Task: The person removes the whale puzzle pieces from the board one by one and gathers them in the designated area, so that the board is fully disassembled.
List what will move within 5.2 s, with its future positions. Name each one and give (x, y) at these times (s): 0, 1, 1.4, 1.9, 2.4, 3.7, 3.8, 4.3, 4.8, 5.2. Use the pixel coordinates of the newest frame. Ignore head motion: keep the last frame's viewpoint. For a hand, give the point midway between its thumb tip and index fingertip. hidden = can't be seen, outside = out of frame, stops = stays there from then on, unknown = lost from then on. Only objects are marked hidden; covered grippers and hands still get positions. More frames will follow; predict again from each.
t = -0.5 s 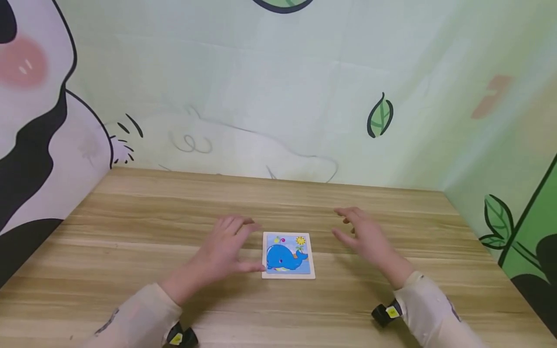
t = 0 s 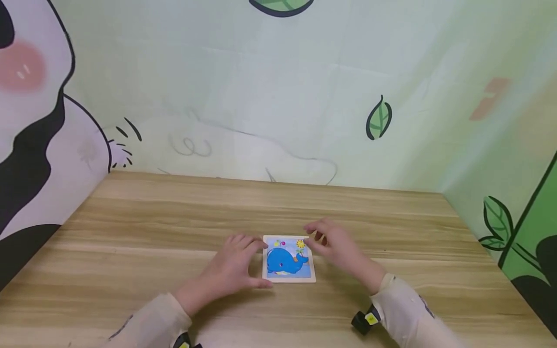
right hand: (299, 233) (271, 237) (268, 239) stops

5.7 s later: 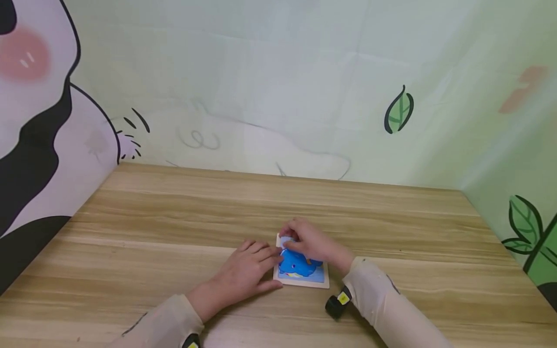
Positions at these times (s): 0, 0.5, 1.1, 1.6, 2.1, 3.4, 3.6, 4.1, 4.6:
light blue corner puzzle piece: (286, 240) (288, 240) (289, 240) (289, 240) (289, 240) (291, 239) (291, 238) (290, 231) (301, 227)
right hand: (278, 235) (280, 235) (281, 234) (282, 234) (283, 235) (284, 231) (285, 229) (287, 219) (296, 215)

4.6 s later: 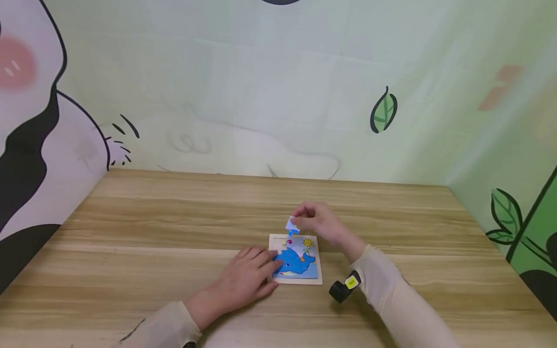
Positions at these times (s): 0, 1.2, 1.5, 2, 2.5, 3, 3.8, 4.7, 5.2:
light blue corner puzzle piece: (292, 226) (338, 240) (338, 241) (338, 242) (339, 242) (339, 243) hidden hidden hidden
right hand: (288, 215) (328, 229) (328, 230) (329, 231) (329, 227) (320, 219) (297, 226) (284, 235) (283, 236)

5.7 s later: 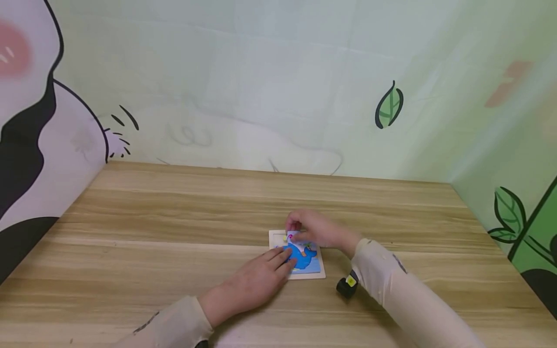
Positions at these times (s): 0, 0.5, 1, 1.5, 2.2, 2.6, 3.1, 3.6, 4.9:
left hand: (288, 260) (288, 260) (289, 260) (289, 260) (290, 260) (301, 262) stops

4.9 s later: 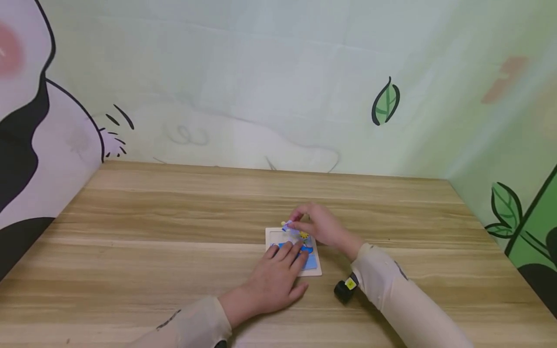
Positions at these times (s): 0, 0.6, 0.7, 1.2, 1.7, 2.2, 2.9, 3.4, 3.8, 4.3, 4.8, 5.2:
puzzle piece with pink spot: (291, 227) (300, 224) (302, 225) (319, 221) (340, 228) (360, 236) stops
right hand: (285, 223) (293, 218) (295, 217) (308, 214) (327, 217) (345, 226) (346, 228) (345, 227) (345, 225) (338, 217) (329, 211) (314, 216)

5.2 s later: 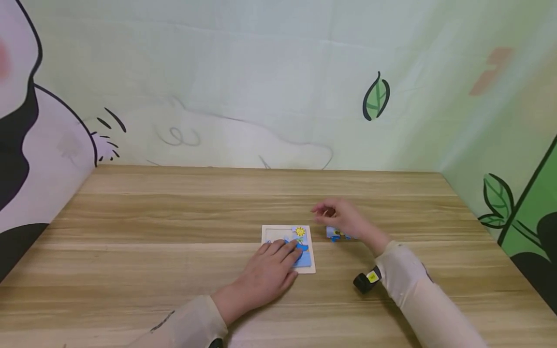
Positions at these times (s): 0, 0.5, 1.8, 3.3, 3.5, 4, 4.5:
right hand: (308, 213) (296, 221) (294, 226) stops

